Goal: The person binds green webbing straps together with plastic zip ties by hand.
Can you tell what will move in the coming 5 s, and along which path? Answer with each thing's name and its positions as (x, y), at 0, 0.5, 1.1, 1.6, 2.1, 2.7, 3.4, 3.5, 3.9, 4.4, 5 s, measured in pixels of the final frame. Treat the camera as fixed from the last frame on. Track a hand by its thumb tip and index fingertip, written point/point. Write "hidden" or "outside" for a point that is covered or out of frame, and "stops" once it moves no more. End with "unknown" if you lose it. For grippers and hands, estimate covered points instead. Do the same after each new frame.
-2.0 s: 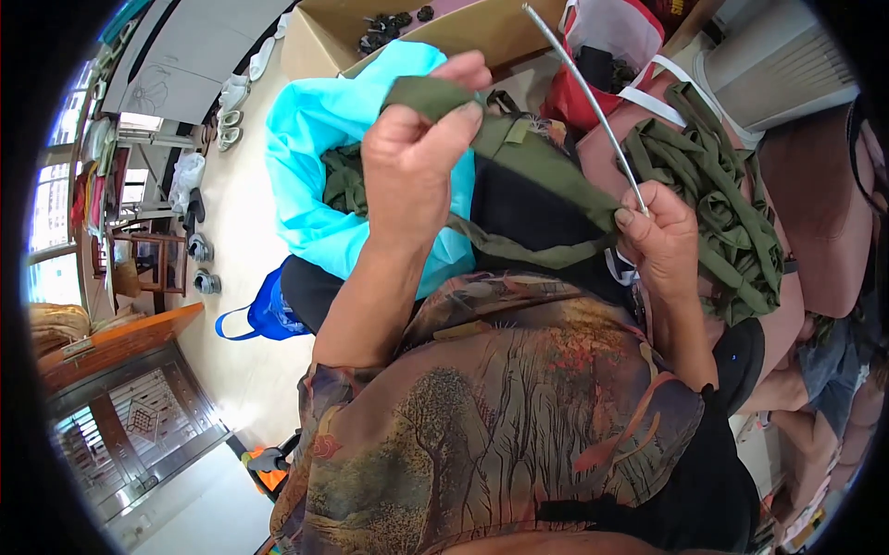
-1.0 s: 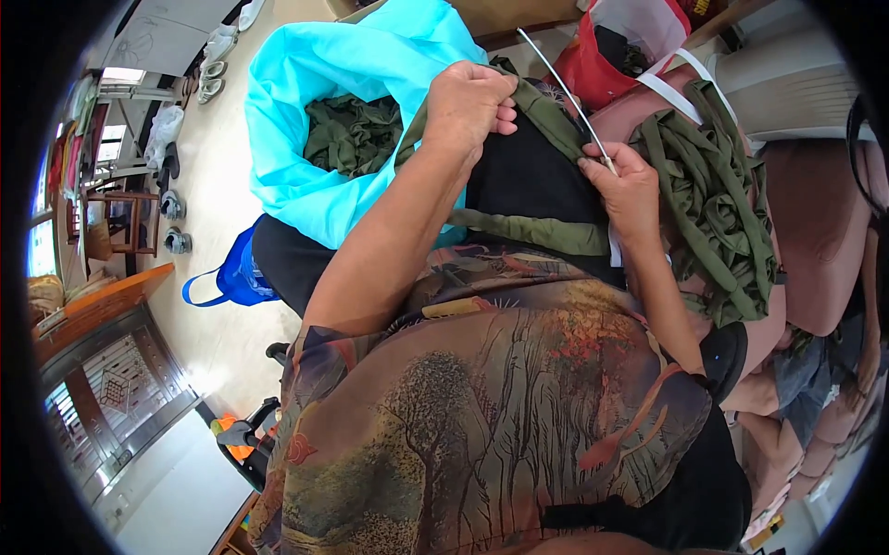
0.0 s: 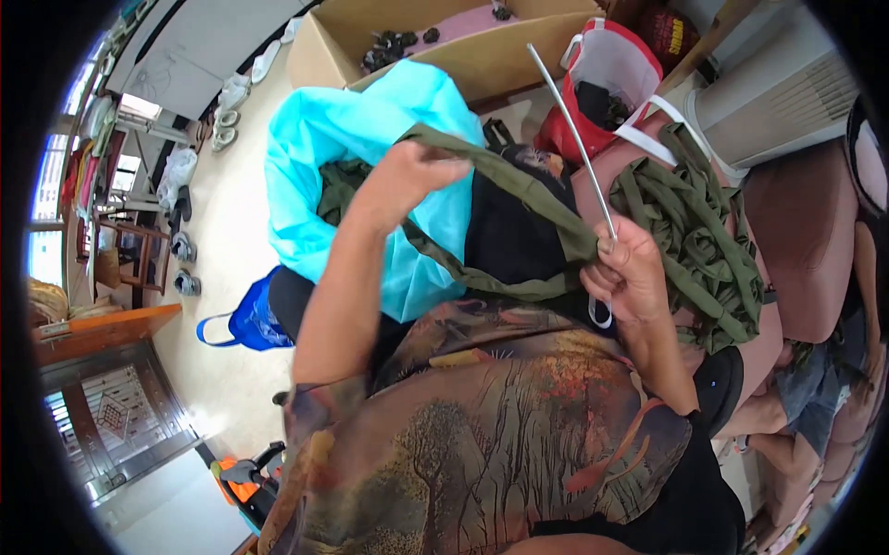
green fabric strap: (525, 187) (531, 199) (542, 189) (539, 177) (513, 158) (500, 144) (506, 152) (508, 152) (511, 153) (512, 152) (543, 161)
thin metal threading rod: (579, 142) (612, 148) (607, 151) (580, 145) (568, 172) (574, 206) (582, 208) (581, 210) (583, 209) (601, 192) (595, 122)
white elastic band: (600, 311) (607, 305) (601, 317) (591, 308) (611, 293) (618, 292) (620, 293) (620, 294) (621, 293) (623, 290) (603, 283)
left hand: (465, 175)/(462, 155) (460, 160)/(443, 177) (522, 198)/(539, 184) (513, 169)/(528, 158) (486, 150)/(500, 141) (475, 141)/(487, 132) (490, 144)/(500, 142) (490, 145)/(503, 143) (489, 149)/(504, 141) (494, 149)/(509, 137) (547, 189)/(556, 180)
right hand: (603, 249)/(601, 247) (621, 229)/(617, 227) (618, 250)/(613, 247) (590, 233)/(589, 231) (617, 252)/(605, 249) (628, 274)/(622, 267) (638, 277)/(633, 273) (638, 277)/(633, 274) (638, 277)/(633, 273) (644, 268)/(639, 266) (620, 209)/(606, 206)

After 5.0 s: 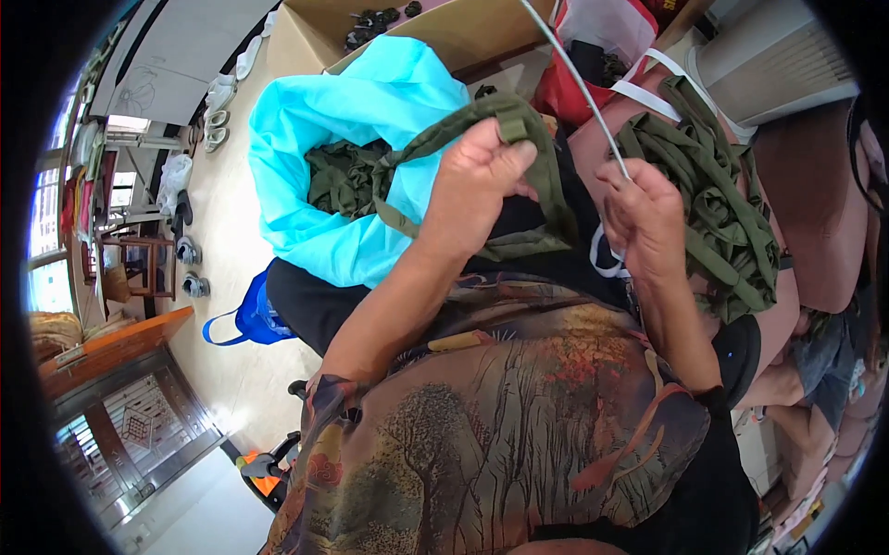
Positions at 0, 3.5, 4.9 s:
green fabric strap: (528, 132) (536, 176) (563, 174)
thin metal threading rod: (583, 86) (598, 218) (624, 234)
white elastic band: (606, 258) (631, 282) (621, 280)
left hand: (535, 161)/(544, 150) (558, 208)/(556, 215) (486, 128)/(503, 151)
right hand: (618, 177)/(604, 175) (635, 256)/(631, 255) (633, 254)/(624, 248)

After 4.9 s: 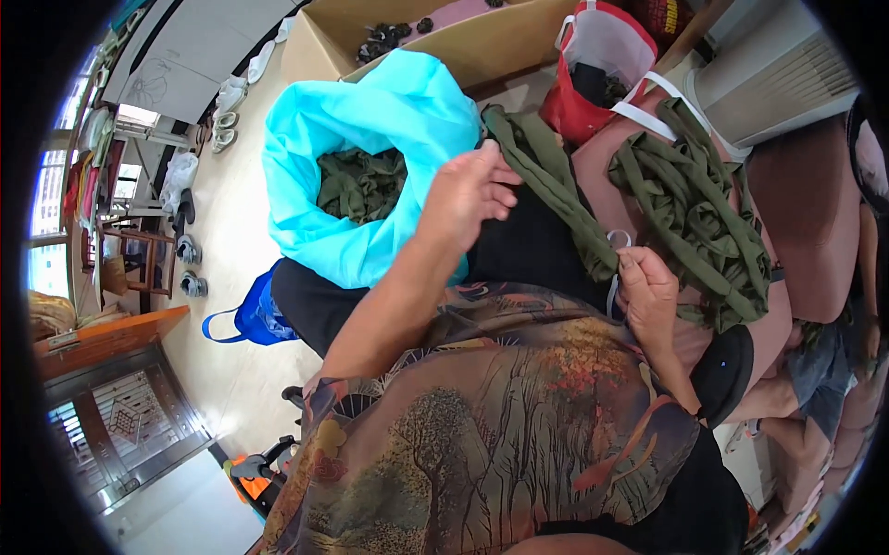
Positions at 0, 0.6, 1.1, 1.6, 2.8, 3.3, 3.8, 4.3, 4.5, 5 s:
green fabric strap: (558, 187) (555, 187) (508, 199) (559, 179) (504, 165) (533, 158) (541, 157) (504, 113) (516, 126) (557, 169)
white elastic band: (614, 294) (610, 283) (607, 273) (607, 273) (550, 252) (615, 272) (601, 277) (618, 236) (626, 261) (615, 219)
left hand: (489, 144)/(504, 165) (558, 210)/(557, 235) (478, 166)/(476, 181) (550, 192)/(542, 205) (457, 130)/(460, 133) (498, 125)/(501, 131) (523, 135)/(521, 143) (435, 85)/(446, 88) (450, 85)/(462, 91) (580, 201)/(577, 219)
right hand: (624, 262)/(616, 257) (599, 259)/(593, 225) (551, 254)/(545, 216) (573, 238)/(579, 214) (544, 192)/(549, 185) (562, 198)/(568, 192) (588, 206)/(588, 200) (605, 198)/(598, 189) (627, 212)/(621, 195) (595, 236)/(589, 197)

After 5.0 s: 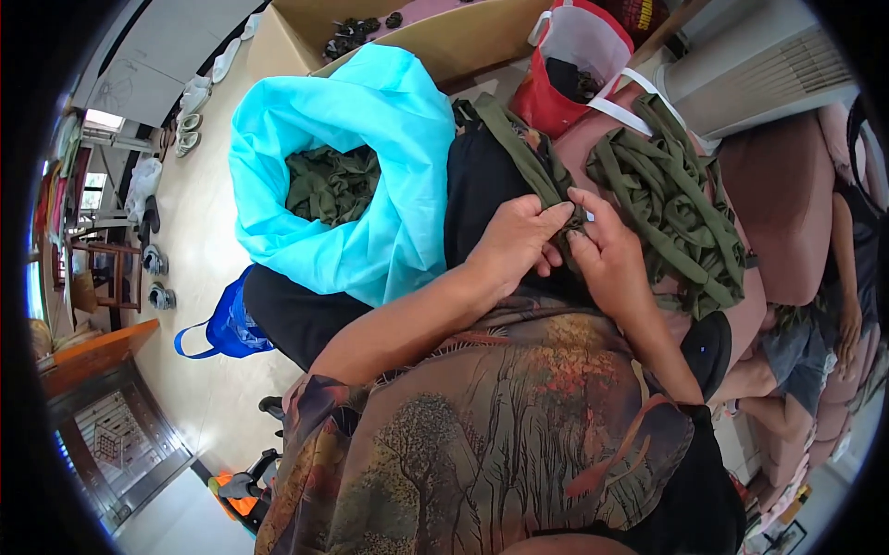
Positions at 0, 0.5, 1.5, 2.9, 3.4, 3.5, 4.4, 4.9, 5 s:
green fabric strap: (542, 173) (572, 207) (594, 190) (568, 147) (540, 127) (562, 128) (556, 176) (562, 179) (578, 184)
white elastic band: (589, 216) (596, 222) hidden (608, 264) (591, 248) (607, 261) hidden hidden hidden
left hand: (566, 207)/(561, 224) (551, 171)/(546, 191) (585, 156)/(581, 160) (541, 79)/(539, 91) (490, 66)/(491, 80) (525, 85)/(524, 100) (528, 127)/(527, 144) (514, 134)/(536, 162) (526, 120)/(549, 142)
right hand: (580, 242)/(574, 202) (594, 278)/(587, 245) (606, 247)/(605, 219) (607, 175)/(609, 122) (611, 224)/(608, 189) (619, 205)/(622, 164) (583, 216)/(573, 182) (593, 226)/(580, 184) (607, 242)/(595, 196)

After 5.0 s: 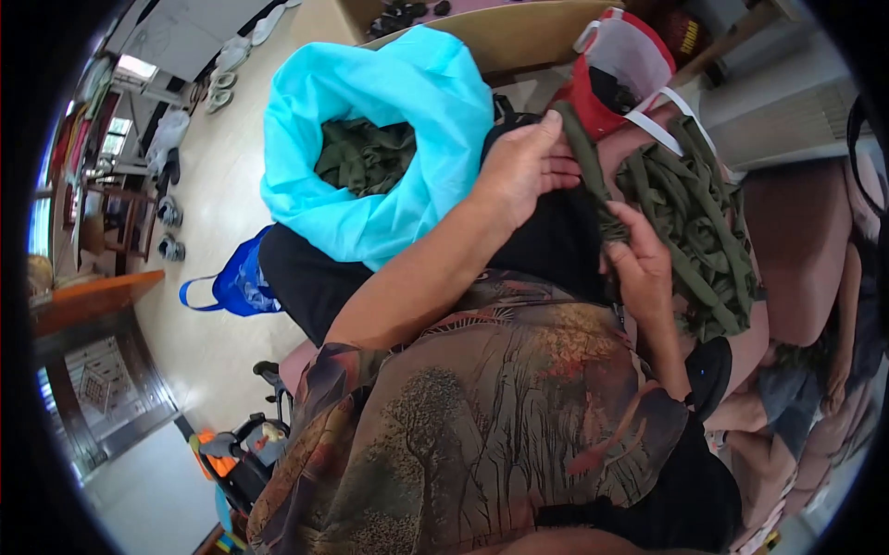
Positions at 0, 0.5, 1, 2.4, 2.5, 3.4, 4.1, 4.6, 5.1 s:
green fabric strap: (597, 187) (615, 202) (626, 192) (563, 200) (554, 201) (542, 212) (552, 185) (556, 193) (551, 211)
white elastic band: hidden hidden hidden (600, 215) (578, 192) (571, 193) (580, 181) (583, 192) (569, 171)
left hand: (558, 120)/(576, 144) (605, 164)/(602, 166) (627, 224)/(621, 225) (504, 139)/(502, 144) (522, 148)/(518, 158) (513, 168)/(506, 185) (559, 209)/(560, 194) (562, 218)/(558, 206) (525, 161)/(540, 164)
right hand: (617, 247)/(611, 201) (627, 266)/(625, 223) (640, 250)/(641, 208) (591, 260)/(583, 226) (590, 262)/(581, 227) (583, 271)/(564, 228) (592, 266)/(581, 226) (581, 261)/(576, 229) (579, 262)/(574, 234)

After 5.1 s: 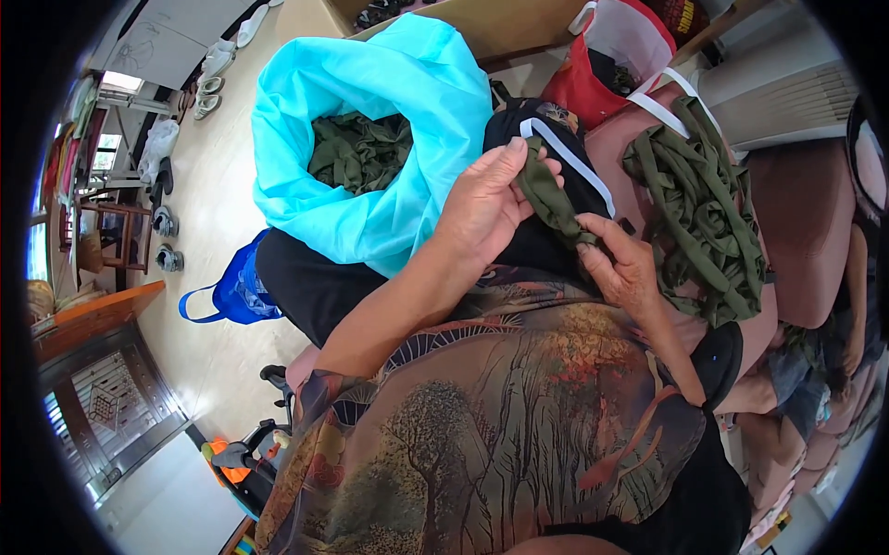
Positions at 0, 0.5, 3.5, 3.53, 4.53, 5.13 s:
green fabric strap: (553, 201) (555, 198) (592, 177) (594, 178) (561, 165) (576, 199)
thin metal threading rod: hidden hidden (535, 94) (544, 98) (486, 88) (476, 141)
white elastic band: (569, 158) (572, 159) (596, 152) (591, 149) (577, 149) (577, 168)
left hand: (522, 151)/(538, 153) (536, 164)/(531, 145) (501, 56)/(519, 65) (515, 60)/(532, 70) (435, 49)/(456, 54) (418, 102)/(426, 105)
right hand: (586, 253)/(579, 224) (586, 251)/(581, 226) (609, 209)/(611, 174) (606, 205)/(608, 165) (586, 207)/(584, 184) (598, 224)/(606, 217)

